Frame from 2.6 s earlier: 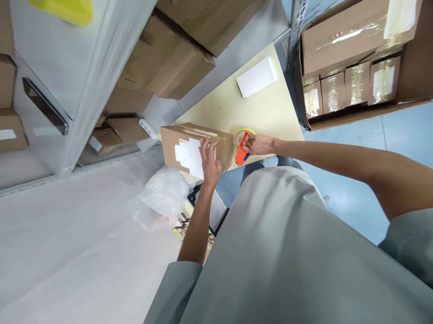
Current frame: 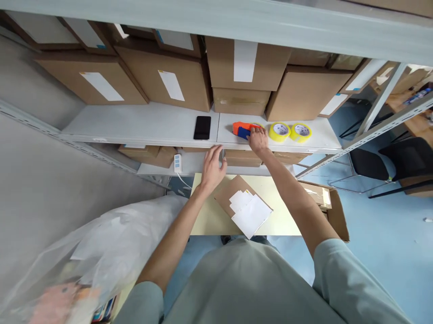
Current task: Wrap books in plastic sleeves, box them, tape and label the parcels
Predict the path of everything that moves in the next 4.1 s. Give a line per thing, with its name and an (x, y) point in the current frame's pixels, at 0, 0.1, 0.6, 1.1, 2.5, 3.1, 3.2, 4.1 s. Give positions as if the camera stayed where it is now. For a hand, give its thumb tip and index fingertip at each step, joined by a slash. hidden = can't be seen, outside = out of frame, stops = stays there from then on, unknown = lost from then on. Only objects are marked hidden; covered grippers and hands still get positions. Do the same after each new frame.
taped cardboard box with white labels: (242, 206) (242, 206) (242, 206) (242, 206) (251, 203) (250, 203) (251, 204) (248, 195)
left hand: (223, 158)/(224, 144) (216, 145)/(215, 133) (212, 125)/(208, 120) (226, 136)/(226, 128) (231, 200)/(231, 203) (236, 199)/(230, 207) (235, 199)/(230, 206) (229, 213)/(224, 210)
right hand: (249, 135)/(251, 129) (249, 137)/(251, 130) (273, 184)/(273, 179) (277, 199)/(278, 198) unknown

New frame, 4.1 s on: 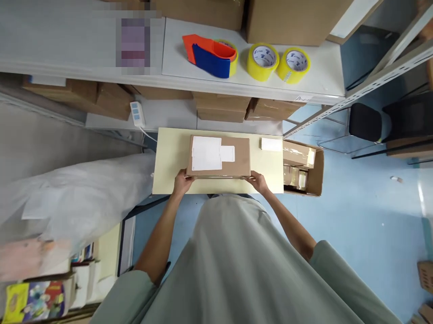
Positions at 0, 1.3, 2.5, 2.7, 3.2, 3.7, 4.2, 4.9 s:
white adhesive label: (271, 144) (269, 143) (269, 142) (269, 142) (262, 140) (256, 141) (255, 141) (259, 136)
right hand: (244, 177)/(244, 175) (276, 147)/(274, 147) (278, 145)/(275, 146) (275, 143)/(271, 146) (263, 141)/(261, 144) (262, 138)/(263, 145) stops

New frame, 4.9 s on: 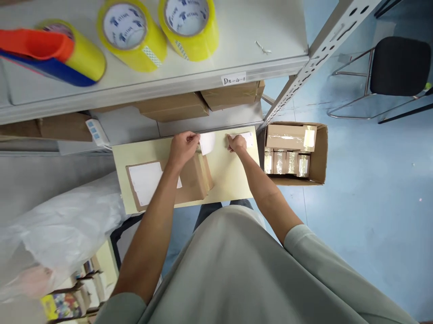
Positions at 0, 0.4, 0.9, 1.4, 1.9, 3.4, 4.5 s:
white adhesive label: (207, 143) (218, 171) (238, 180) (243, 184) (230, 200) (207, 190) (101, 231)
left hand: (198, 136)/(200, 141) (198, 162)/(198, 173) (213, 209)/(215, 210) (219, 213)/(219, 217) (233, 210)/(234, 214) (81, 220)/(84, 219) (19, 184)/(50, 185)
right hand: (227, 133)/(228, 143) (234, 158)/(237, 167) (261, 177)/(262, 178) (264, 180)/(266, 182) (240, 212)/(237, 211) (203, 195)/(219, 196) (83, 235)/(121, 227)

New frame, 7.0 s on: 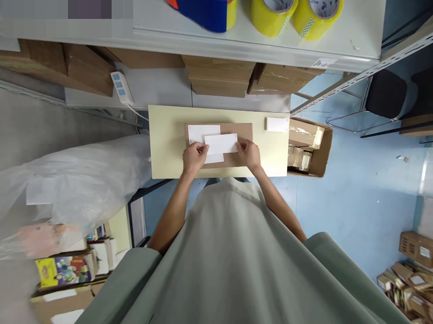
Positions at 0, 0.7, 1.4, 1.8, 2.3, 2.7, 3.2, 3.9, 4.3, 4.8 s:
taped cardboard box with white labels: (219, 145) (219, 145) (219, 145) (219, 145) (219, 145) (219, 145) (219, 145) (220, 151) (220, 154) (222, 158)
white adhesive label: (221, 144) (222, 144) (223, 141) (224, 143) (222, 142) (224, 144) (222, 145) (223, 147) (223, 131) hidden
left hand: (207, 146)/(206, 150) (209, 144)/(208, 148) (224, 147)/(227, 133) (223, 154)/(215, 136) (225, 162)/(220, 144) (226, 163)/(219, 144) (221, 168)/(214, 147) (203, 176)/(198, 167) (189, 165)/(193, 157) (194, 159)/(196, 157)
right hand: (237, 143)/(238, 148) (238, 144)/(237, 148) (228, 143)/(223, 132) (228, 154)/(230, 138) (219, 150)/(221, 133) (226, 161)/(229, 145) (226, 158)/(226, 143) (240, 172)/(246, 160) (251, 163)/(256, 154) (248, 165)/(255, 158)

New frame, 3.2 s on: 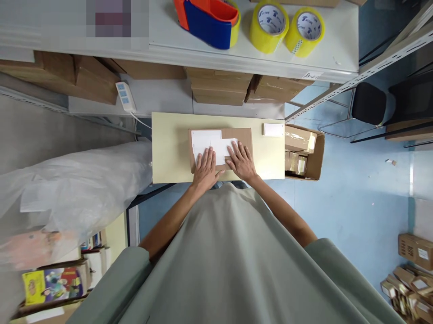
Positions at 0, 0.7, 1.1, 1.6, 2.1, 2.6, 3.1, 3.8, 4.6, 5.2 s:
taped cardboard box with white labels: (221, 149) (220, 154) (222, 155) (224, 160) (229, 156) (268, 159) (298, 174) (319, 169) (295, 157) (308, 152)
white adhesive label: (223, 148) (223, 150) (224, 134) hidden hidden hidden (306, 158) (323, 157) hidden hidden
left hand: (223, 169)/(216, 150) (204, 178)/(199, 170) (192, 167)/(195, 159) (196, 161)/(199, 159) (209, 156)/(206, 160) (259, 163)/(251, 160) (288, 187)/(282, 180) (305, 177)/(303, 172) (287, 158)/(285, 157) (311, 159)/(306, 155)
right hand: (227, 160)/(227, 146) (241, 174)/(246, 163) (252, 163)/(255, 155) (248, 166)/(254, 160) (263, 162)/(256, 162) (301, 162)/(290, 163) (327, 183)/(317, 180) (344, 175)/(336, 180) (308, 156)/(305, 158) (317, 153)/(311, 157)

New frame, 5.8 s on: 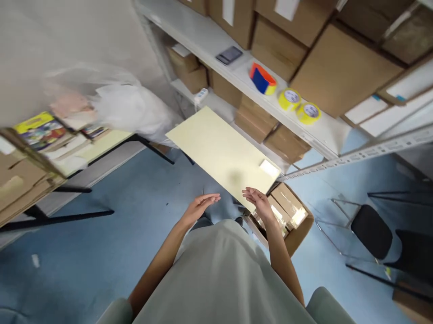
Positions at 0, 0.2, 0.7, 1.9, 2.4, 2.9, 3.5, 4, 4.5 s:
books with yellow and purple cartoon cover: (39, 131) (39, 131) (39, 131) (39, 131) (39, 131) (39, 131) (48, 140) (13, 134) (15, 89)
left hand: (218, 197)/(222, 196) (177, 195)/(187, 193) (106, 177)/(118, 184) (74, 99)/(85, 111) (49, 122)/(46, 113) (60, 119)/(65, 111) (42, 144)/(36, 152) (3, 138)/(4, 149) outside
right hand: (251, 190)/(246, 190) (218, 184)/(218, 185) (150, 154)/(158, 161) (120, 92)/(131, 108) (67, 86)/(88, 103) (39, 90)/(64, 105) (5, 95)/(39, 110) outside/(35, 117) (29, 92)/(55, 105)

